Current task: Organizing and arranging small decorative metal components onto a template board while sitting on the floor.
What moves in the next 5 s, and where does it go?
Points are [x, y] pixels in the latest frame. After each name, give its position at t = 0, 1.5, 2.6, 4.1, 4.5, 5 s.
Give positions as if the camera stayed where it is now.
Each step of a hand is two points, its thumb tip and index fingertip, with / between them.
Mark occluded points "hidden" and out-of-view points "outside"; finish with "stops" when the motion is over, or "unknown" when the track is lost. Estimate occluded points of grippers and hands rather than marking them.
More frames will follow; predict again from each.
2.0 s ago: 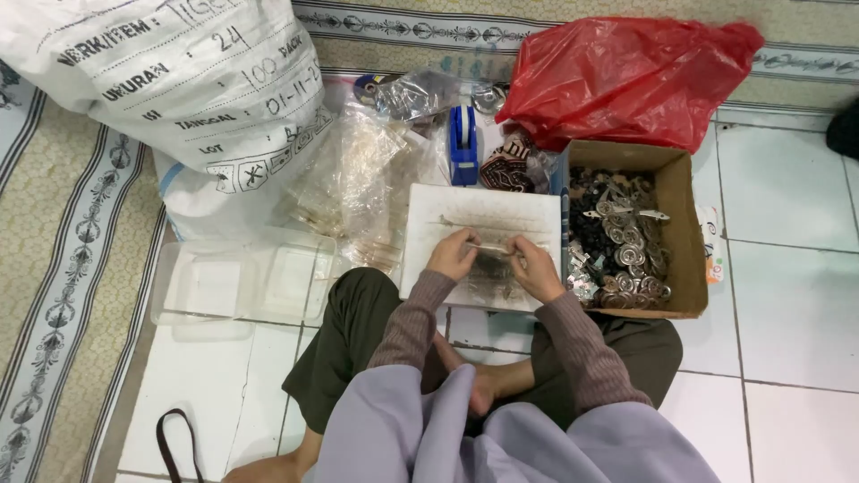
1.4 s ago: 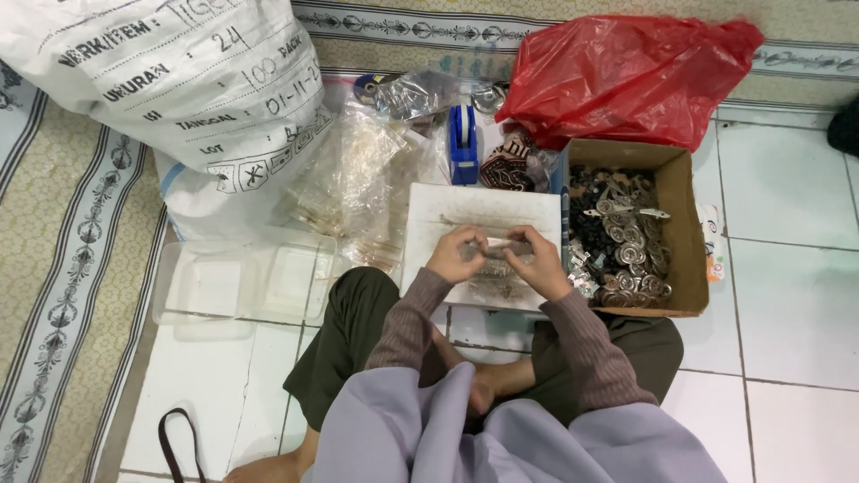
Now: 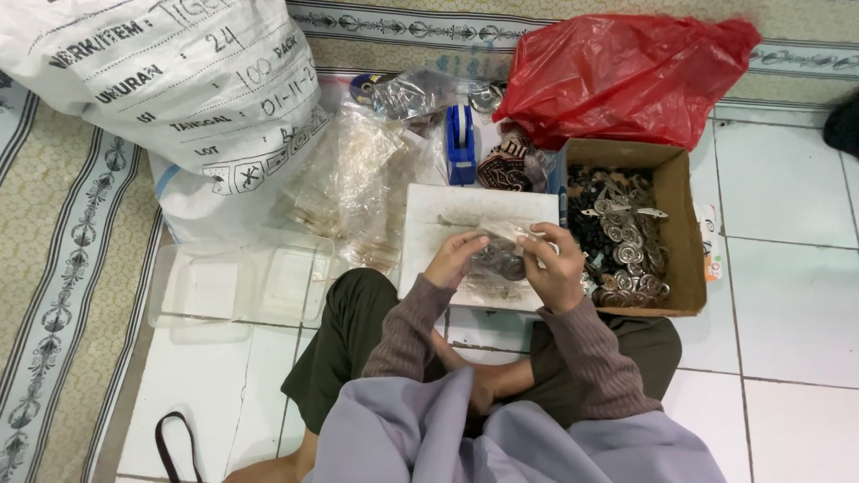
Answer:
small clear plastic packet of metal ornaments: [501, 251] [511, 246] [505, 263] [505, 251] [508, 250] [470, 238]
left hand: [493, 238]/[499, 234] [506, 239]/[501, 234] [496, 243]/[499, 245] [486, 236]/[481, 223] [505, 250]/[502, 233] [455, 232]/[457, 229]
right hand: [528, 237]/[520, 241] [523, 241]/[523, 239] [529, 246]/[521, 248] [534, 248]/[531, 241] [535, 241]/[529, 238] [487, 228]/[483, 226]

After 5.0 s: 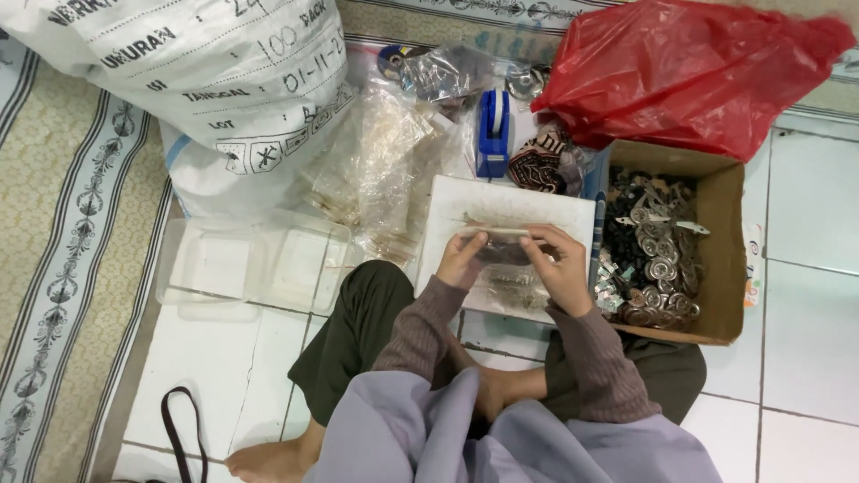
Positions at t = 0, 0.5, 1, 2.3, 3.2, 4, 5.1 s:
small clear plastic packet of metal ornaments: [501, 244] [479, 242] [480, 235] [484, 238] [484, 239] [465, 213] [522, 261]
left hand: [484, 234]/[486, 231] [453, 228]/[461, 226] [473, 231]/[474, 228] [480, 236]/[480, 232] [480, 237]/[480, 233] [465, 209]/[463, 202] [516, 261]/[523, 253]
right hand: [523, 237]/[519, 234] [521, 165]/[521, 163] [504, 151]/[508, 153] [503, 162]/[510, 169] [508, 178]/[505, 181] [531, 211]/[533, 203] [533, 259]/[532, 253]

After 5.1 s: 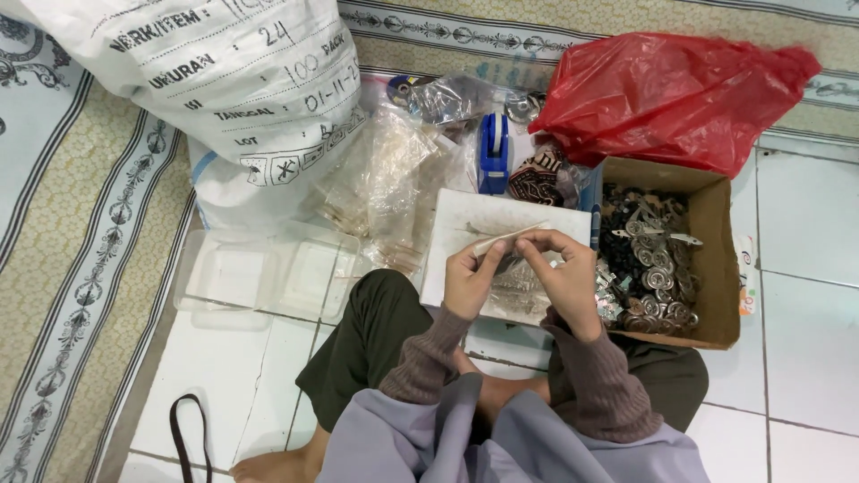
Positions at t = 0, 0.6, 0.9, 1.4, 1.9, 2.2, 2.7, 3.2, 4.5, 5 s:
left hand: [502, 246]/[509, 240] [509, 247]/[514, 241] [514, 249]/[520, 242] [501, 244]/[510, 238] [514, 246]/[519, 246] [535, 268]/[516, 245] [534, 267]/[511, 234] stops
right hand: [517, 244]/[516, 239] [522, 247]/[523, 243] [517, 245]/[521, 243] [511, 249]/[568, 208] [532, 252]/[538, 223] [528, 238]/[525, 244] [530, 243]/[528, 250] [535, 260]/[537, 240] [528, 241]/[530, 237] [521, 249]/[525, 242]

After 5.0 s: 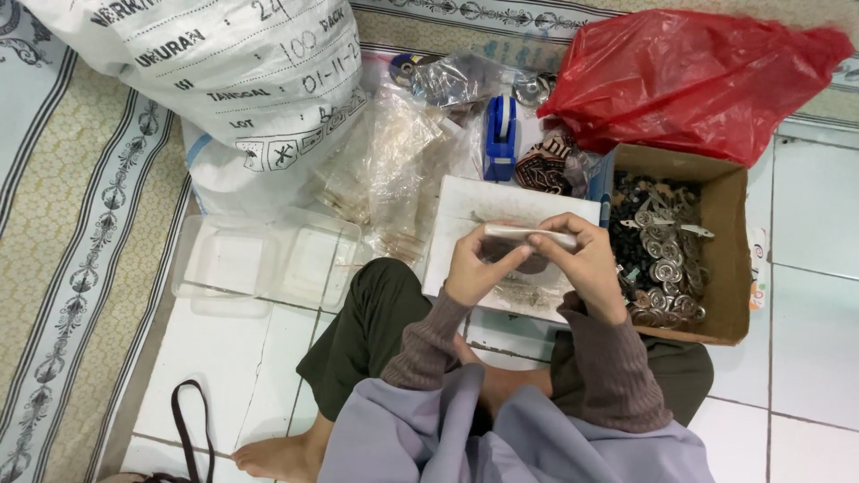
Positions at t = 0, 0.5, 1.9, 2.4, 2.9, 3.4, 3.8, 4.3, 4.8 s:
small clear plastic packet of metal ornaments: [523, 246] [505, 247] [316, 276] [322, 276] [323, 272] [323, 268] [323, 259] hidden hidden
left hand: [536, 255]/[522, 230] [502, 248]/[497, 233] [318, 283]/[312, 278] [324, 280]/[319, 278] [326, 275]/[324, 277] [329, 272]/[328, 281] [325, 271]/[320, 266] [446, 206]/[439, 191] [543, 192]/[535, 186]
right hand: [529, 240]/[533, 233] [511, 245]/[510, 232] [321, 254]/[317, 257] [327, 260]/[325, 258] [321, 262]/[324, 262] [322, 259]/[322, 258] [324, 240]/[315, 238] [487, 188]/[479, 189] [553, 189]/[556, 184]

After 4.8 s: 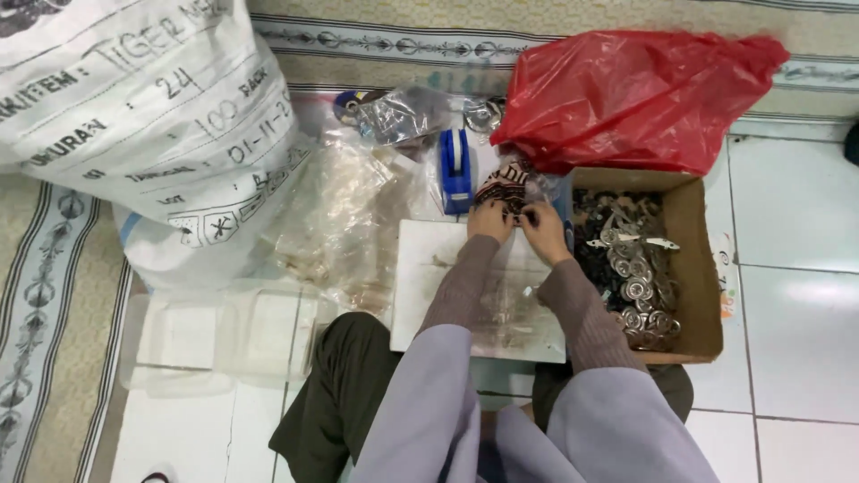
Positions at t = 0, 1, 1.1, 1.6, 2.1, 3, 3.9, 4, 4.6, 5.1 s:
brown and cream patterned cloth: [505, 192] [500, 258] [492, 265] [483, 267] [478, 270] [482, 271] [473, 277] [476, 286] [507, 323] [513, 335]
left hand: [511, 214]/[503, 208] [484, 262]/[485, 259] [479, 278]/[475, 278] [461, 291]/[466, 284] [471, 291]/[462, 303] [470, 287]/[467, 281] [479, 299]/[469, 307] [479, 300]/[466, 314] [492, 343]/[488, 342] [484, 346]/[483, 353]
right hand: [519, 213]/[522, 207] [529, 262]/[529, 270] [518, 280]/[522, 286] [504, 305]/[494, 285] [493, 303]/[496, 304] [514, 283]/[518, 294] [489, 297]/[494, 298] [492, 297]/[502, 303] [538, 312]/[531, 308] [589, 303]/[560, 325]

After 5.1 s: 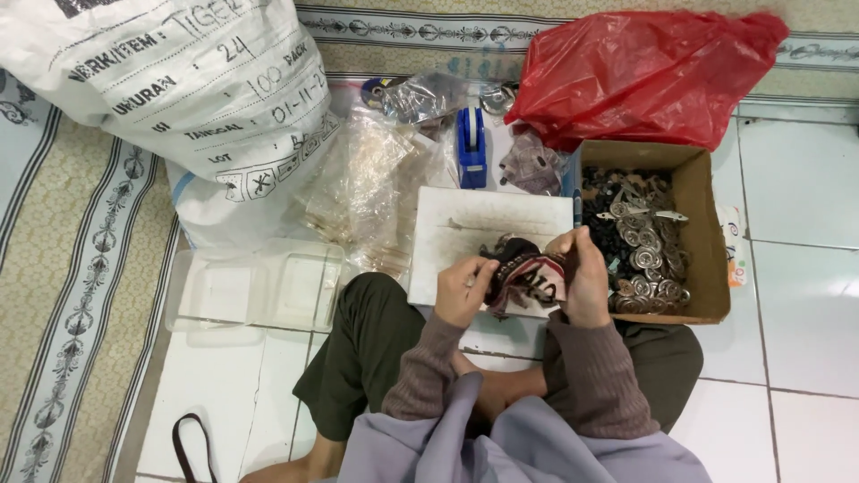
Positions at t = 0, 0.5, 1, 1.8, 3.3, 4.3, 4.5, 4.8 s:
brown and cream patterned cloth: [523, 275] [495, 274] [496, 280] [497, 271] [514, 278] [509, 286] stops
left hand: [497, 263]/[495, 274] [478, 260]/[478, 253] [493, 260]/[500, 257] [473, 243]/[505, 244] [499, 258]/[517, 295] [490, 249]/[510, 277] [483, 253]/[499, 277] [474, 249]/[500, 272]
right hand: [590, 228]/[565, 251] [594, 237]/[519, 230] [568, 263]/[503, 242] [574, 264]/[499, 263] [522, 265]/[521, 254] [517, 271]/[507, 265] [523, 271]/[507, 269] [533, 268]/[525, 247]

